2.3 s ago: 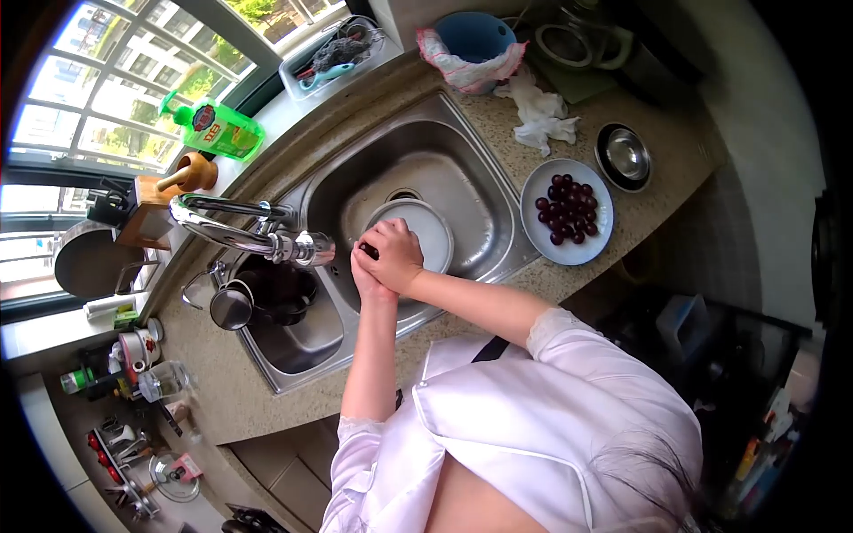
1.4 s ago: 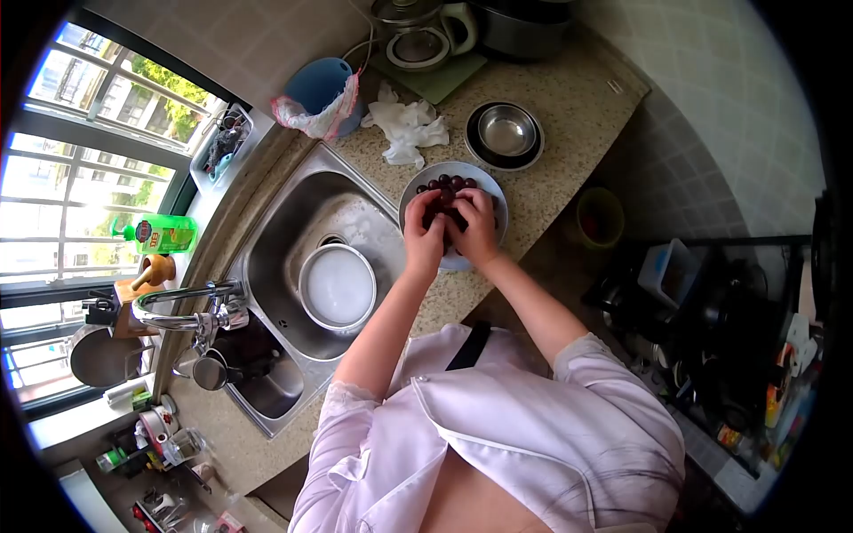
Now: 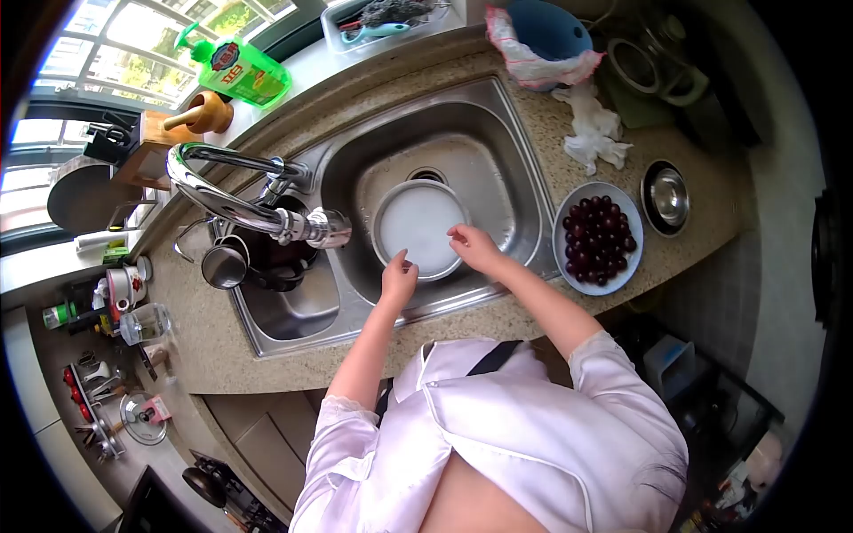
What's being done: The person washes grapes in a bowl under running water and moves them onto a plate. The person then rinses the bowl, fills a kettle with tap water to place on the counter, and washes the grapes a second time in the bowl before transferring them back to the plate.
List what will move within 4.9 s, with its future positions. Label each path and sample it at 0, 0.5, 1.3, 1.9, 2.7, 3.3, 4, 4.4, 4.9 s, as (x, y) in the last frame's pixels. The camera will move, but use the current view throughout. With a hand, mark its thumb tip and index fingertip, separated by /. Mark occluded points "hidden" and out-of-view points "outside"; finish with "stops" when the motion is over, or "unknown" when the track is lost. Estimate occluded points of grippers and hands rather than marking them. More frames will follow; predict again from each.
handful of dark grapes: hidden hidden (403, 224) (401, 228) (399, 235) (401, 242) (397, 244) (402, 249) (414, 236)
left hand: (416, 268)/(405, 250) (413, 231)/(396, 211) (397, 225)/(410, 221) (400, 240)/(395, 237) (393, 225)/(408, 221) (391, 232)/(401, 226) (383, 226)/(394, 219) (382, 233)/(396, 229) (399, 220)/(411, 218)
right hand: (450, 239)/(449, 234) (422, 230)/(427, 210) (395, 228)/(396, 214) (405, 216)/(413, 202) (399, 231)/(393, 220) (393, 231)/(391, 223) (417, 203)/(402, 209) (453, 246)/(450, 241) (614, 327)/(605, 323)

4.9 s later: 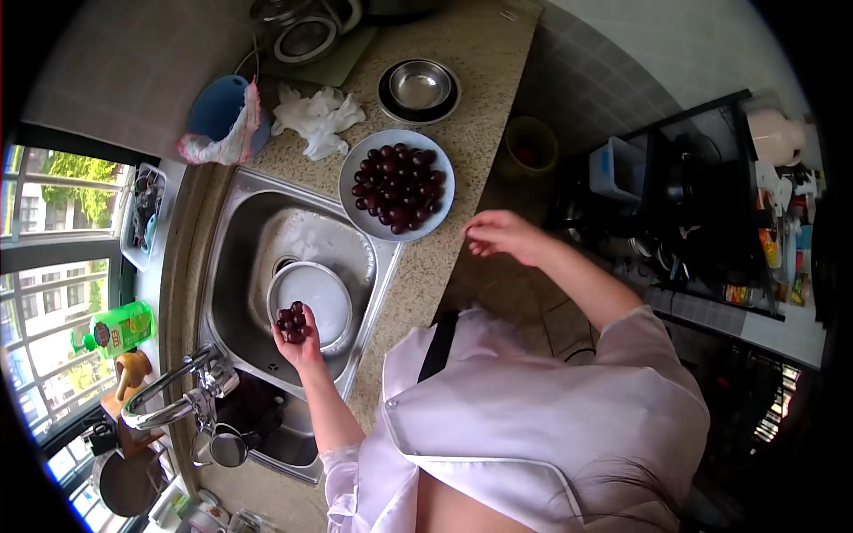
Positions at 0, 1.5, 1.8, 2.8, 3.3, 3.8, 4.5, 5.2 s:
handful of dark grapes: (292, 322) (399, 177) (396, 184) hidden hidden hidden hidden hidden
left hand: (273, 323)/(278, 314) (396, 187)/(392, 158) (389, 188)/(364, 155) (310, 346)/(298, 341) (300, 322)/(290, 325) (323, 311)/(318, 310) (296, 316)/(299, 308) (304, 309)/(316, 310)
right hand: (470, 230)/(465, 234) (414, 180)/(402, 156) (416, 178)/(403, 163) (321, 293)/(315, 296) (305, 301)/(291, 284) (321, 303)/(314, 295) (292, 312)/(283, 303) (316, 305)/(313, 292)

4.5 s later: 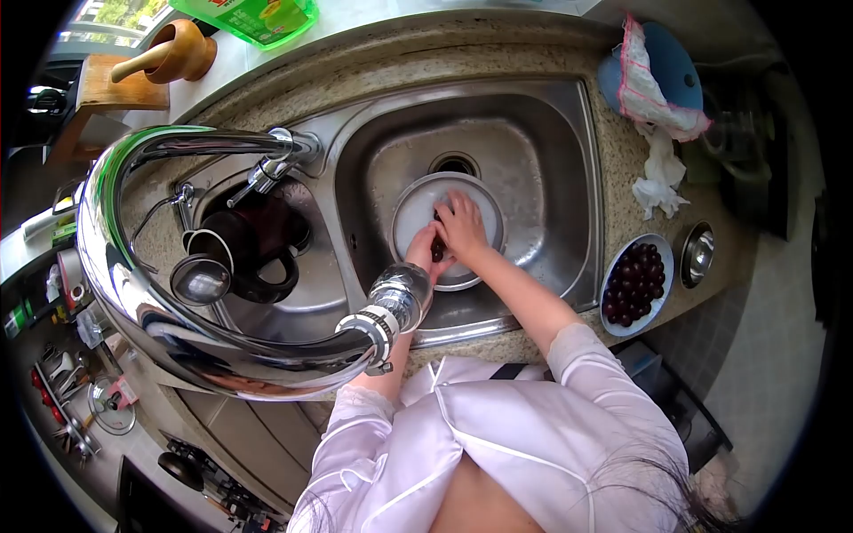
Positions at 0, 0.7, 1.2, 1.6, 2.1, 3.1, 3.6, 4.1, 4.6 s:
handful of dark grapes: (437, 241) (437, 239) (436, 237) (446, 254) (584, 308) (659, 310) (652, 319) hidden hidden
left hand: (433, 228)/(441, 223) (439, 225)/(438, 233) (422, 227)/(435, 224) (430, 238)/(443, 234) (570, 288)/(580, 277) (645, 304)/(659, 285) (639, 313)/(654, 284) (631, 302)/(629, 265) (471, 276)/(458, 248)
right hand: (435, 221)/(438, 204) (447, 233)/(456, 218) (434, 241)/(439, 226) (443, 263)/(449, 245) (577, 311)/(596, 295) (652, 318)/(672, 312) (655, 329)/(669, 320) (666, 344)/(678, 337) (535, 298)/(537, 277)

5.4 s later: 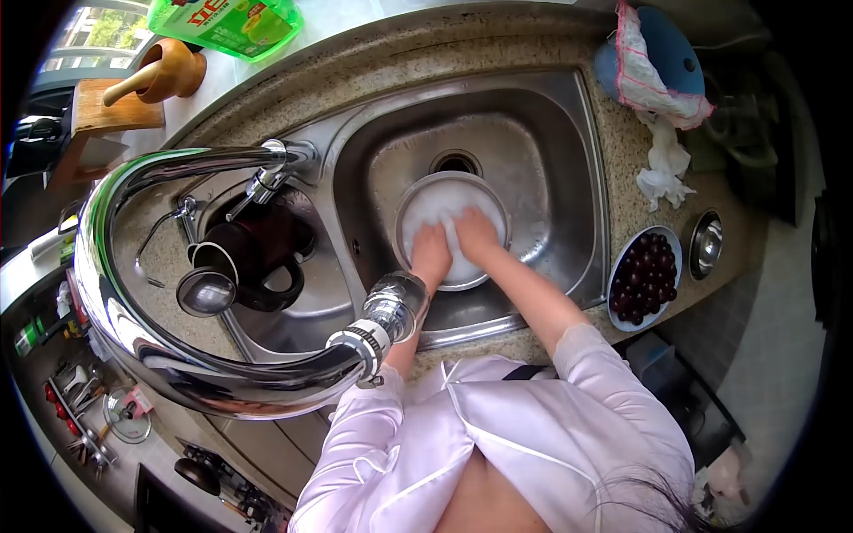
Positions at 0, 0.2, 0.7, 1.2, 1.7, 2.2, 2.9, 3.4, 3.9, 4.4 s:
handful of dark grapes: hidden hidden (449, 246) (415, 245) (415, 251) (423, 276) (454, 273) (569, 304) (679, 305) (673, 302)
left hand: (445, 246)/(441, 232) (450, 249)/(446, 242) (436, 231)/(449, 235) (402, 235)/(415, 228) (403, 244)/(409, 232) (415, 261)/(422, 253) (458, 255)/(462, 256) (582, 293)/(583, 283) (679, 308)/(692, 303) (673, 307)/(689, 283)
right hand: (460, 233)/(456, 220) (462, 245)/(458, 239) (442, 264)/(438, 247) (452, 234)/(454, 220) (455, 251)/(449, 252) (474, 279)/(475, 274) (619, 367)/(622, 357) (637, 345)/(637, 341) (649, 332)/(649, 326) (662, 330)/(663, 324)

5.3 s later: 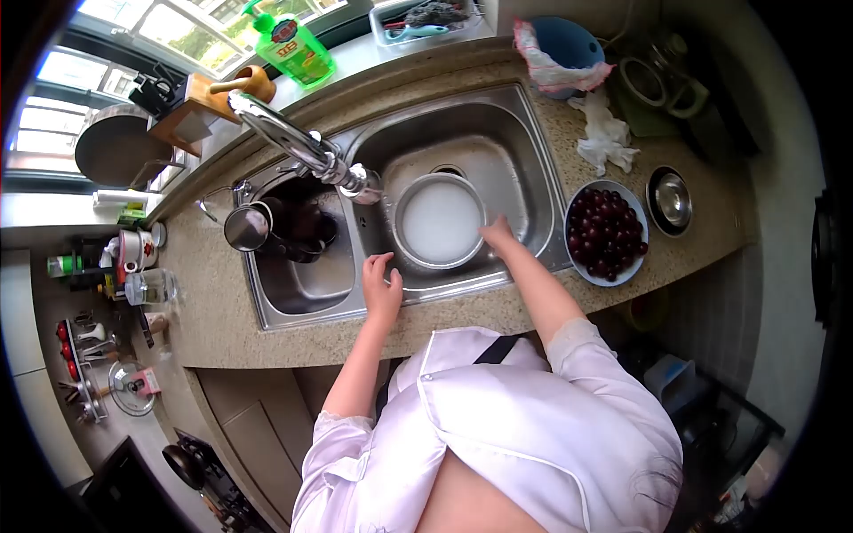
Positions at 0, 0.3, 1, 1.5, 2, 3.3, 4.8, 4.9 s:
stainless steel washing bowl: (440, 220) (436, 215) (447, 201) (444, 188) (452, 188) (442, 210) (413, 196) (422, 195)
left hand: (395, 271)/(392, 255) (379, 280)/(380, 268) (426, 241)/(424, 236) (323, 191)/(306, 166) (298, 186)/(284, 167) (376, 227)/(367, 218) (391, 230)/(382, 211) (396, 224)/(385, 208)
right hand: (475, 232)/(492, 217) (466, 235)/(468, 228) (497, 208)/(499, 175) (501, 195)/(494, 154) (501, 200)/(500, 163) (478, 233)/(479, 228) (437, 191)/(428, 164) (426, 206)/(422, 179)

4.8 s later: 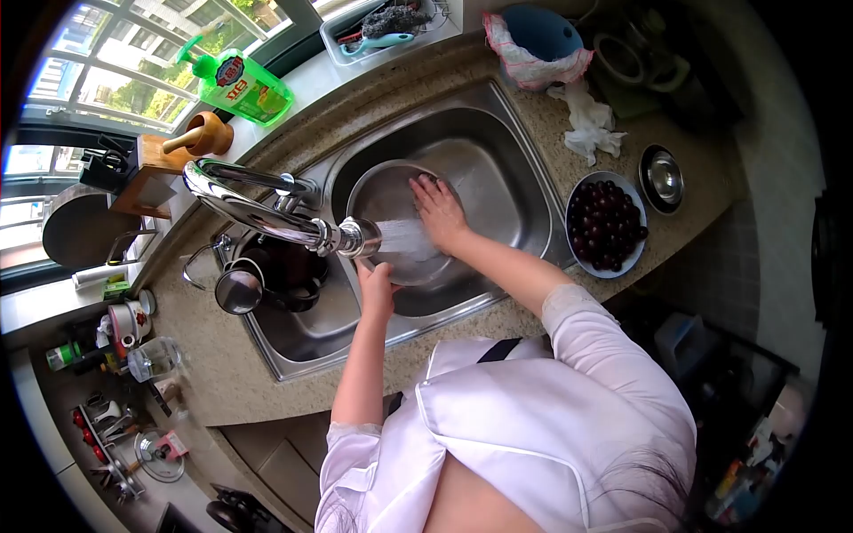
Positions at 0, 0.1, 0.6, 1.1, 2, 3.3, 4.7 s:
stainless steel washing bowl: (404, 223) (413, 219) (416, 218) (408, 213) (445, 220) (418, 244) (431, 243)
left hand: (390, 265)/(376, 246) (394, 258)/(378, 241) (391, 247)/(378, 236) (388, 245)/(372, 233) (416, 252)/(419, 247) (377, 234)/(387, 225) (319, 232)/(318, 228)
right hand: (427, 211)/(413, 184) (418, 229)/(409, 201) (431, 262)/(429, 254) (403, 268)/(399, 263) (488, 221)/(488, 224) (443, 282)/(440, 243) (470, 258)/(471, 234)

